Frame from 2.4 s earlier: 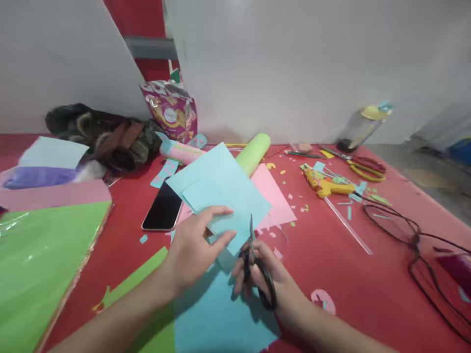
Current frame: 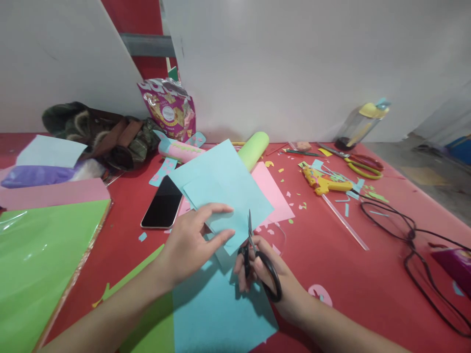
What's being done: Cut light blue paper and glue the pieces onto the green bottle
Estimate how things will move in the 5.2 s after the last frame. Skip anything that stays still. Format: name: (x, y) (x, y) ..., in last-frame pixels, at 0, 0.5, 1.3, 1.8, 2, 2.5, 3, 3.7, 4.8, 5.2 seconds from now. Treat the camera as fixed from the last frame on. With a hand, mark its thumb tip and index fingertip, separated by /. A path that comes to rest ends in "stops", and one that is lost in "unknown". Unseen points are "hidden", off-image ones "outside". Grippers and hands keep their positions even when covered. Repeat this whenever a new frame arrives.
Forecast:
black-handled scissors: (252, 250) (250, 251) (247, 254) stops
light blue paper sheet: (224, 195) (223, 195) (224, 196) (222, 196) (222, 197) (222, 197) (221, 198) (220, 198) (225, 204) (227, 206)
left hand: (231, 228)/(230, 213) (227, 227)/(228, 212) (223, 228)/(226, 214) (222, 230)/(223, 214) (222, 230)/(223, 214) (221, 230)/(223, 214) (222, 231)/(222, 213) (220, 232)/(220, 217) (221, 237)/(223, 225) (221, 240)/(223, 226)
right hand: (255, 256)/(244, 253) (253, 259)/(242, 253) (249, 264)/(239, 256) (247, 266)/(237, 258) (246, 268)/(238, 258) (246, 270)/(237, 259) (244, 272)/(238, 260) (243, 272)/(238, 262) (258, 263)/(249, 260) (260, 264)/(249, 268)

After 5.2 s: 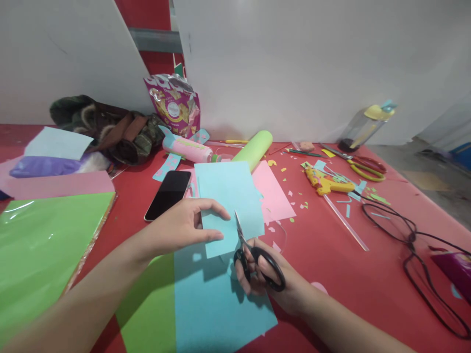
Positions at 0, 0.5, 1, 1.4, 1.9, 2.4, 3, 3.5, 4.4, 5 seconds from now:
left hand: (223, 234)/(225, 221) (226, 237)/(227, 219) (229, 240)/(230, 222) stops
right hand: (262, 258)/(250, 263) (264, 260)/(250, 278) (264, 259)/(249, 277) (263, 259)/(251, 279) (258, 255)/(241, 277) (254, 254)/(243, 276) (254, 257)/(259, 265) (253, 258)/(259, 264) (250, 259)/(260, 265) (254, 262)/(258, 262)

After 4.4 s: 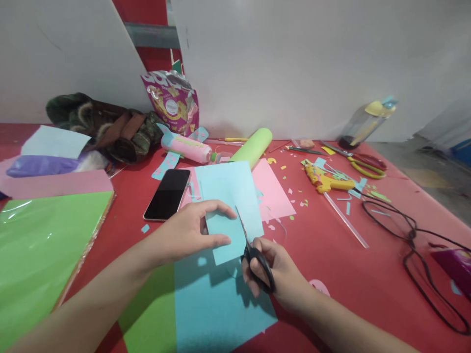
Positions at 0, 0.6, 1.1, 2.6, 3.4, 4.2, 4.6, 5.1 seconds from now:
light blue paper sheet: (232, 204) (234, 204) (234, 213) (237, 230) stops
left hand: (231, 240)/(233, 221) (231, 239)/(231, 217) (232, 249)/(235, 226) (238, 262)/(242, 235) stops
right hand: (251, 258)/(261, 263) (256, 261)/(258, 261) (263, 256)/(251, 262) (265, 254)/(256, 257) (261, 252)/(256, 258) (260, 249)/(258, 253) (258, 251)/(256, 255) (255, 251)/(256, 253)

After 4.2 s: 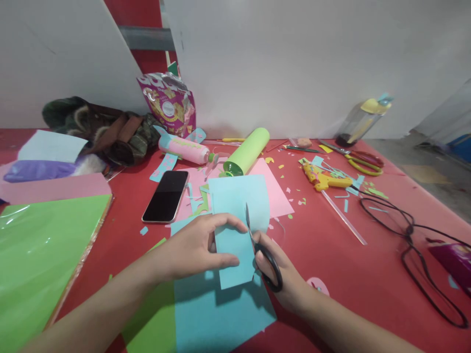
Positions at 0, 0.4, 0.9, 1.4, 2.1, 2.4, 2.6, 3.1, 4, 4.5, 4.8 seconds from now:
left hand: (237, 260)/(243, 234) (239, 258)/(243, 233) (237, 259)/(243, 233) (237, 262)/(243, 236) (240, 262)/(244, 229) (240, 262)/(242, 223) (240, 264)/(244, 223) (242, 267)/(245, 224) (244, 271)/(246, 228) stops

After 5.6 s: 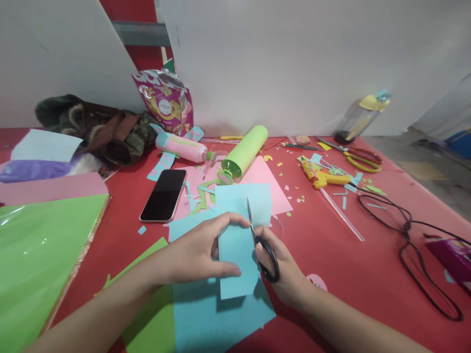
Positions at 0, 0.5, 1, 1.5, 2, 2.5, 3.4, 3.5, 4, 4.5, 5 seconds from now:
light blue paper sheet: (238, 237) (239, 238) (240, 242) (240, 242) (240, 244) (240, 244) (240, 246) stops
left hand: (245, 273)/(247, 227) (246, 276)/(249, 228) (247, 278)/(251, 230) (247, 280)/(252, 231) (248, 279)/(254, 232) (247, 280)/(253, 233) (246, 283)/(253, 234) (246, 283)/(253, 234) (248, 284)/(253, 235) (249, 287)/(254, 238) (249, 287)/(254, 241)

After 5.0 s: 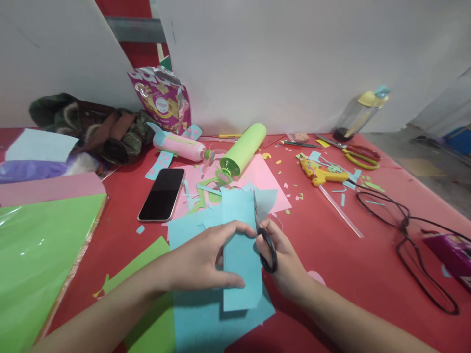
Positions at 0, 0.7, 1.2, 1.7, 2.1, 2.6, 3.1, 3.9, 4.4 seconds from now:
black-handled scissors: (259, 228) (266, 218) (267, 221) (284, 207) (279, 214) (267, 225) (276, 223) (269, 220) (255, 238)
light blue paper sheet: (241, 248) (241, 253) (241, 275) (247, 236) (248, 238) (239, 249) (234, 242) (215, 226) (205, 208)
rounded light blue paper template: hidden hidden (236, 291) (234, 275) stops
left hand: (248, 285)/(254, 239) (247, 290)/(254, 239) (235, 314)/(258, 265) (220, 284)/(227, 285) (232, 237)/(231, 233) (239, 229)/(229, 246) (234, 226)/(230, 239) (216, 209)/(226, 216) (202, 195)/(213, 199)
right hand: (259, 231)/(260, 238) (268, 221)/(269, 226) (250, 243)/(269, 221) (268, 220)/(287, 211) (265, 225)/(284, 216) (255, 236)/(272, 229) (259, 234)/(280, 224) (256, 232)/(274, 224) (270, 257)/(258, 238)

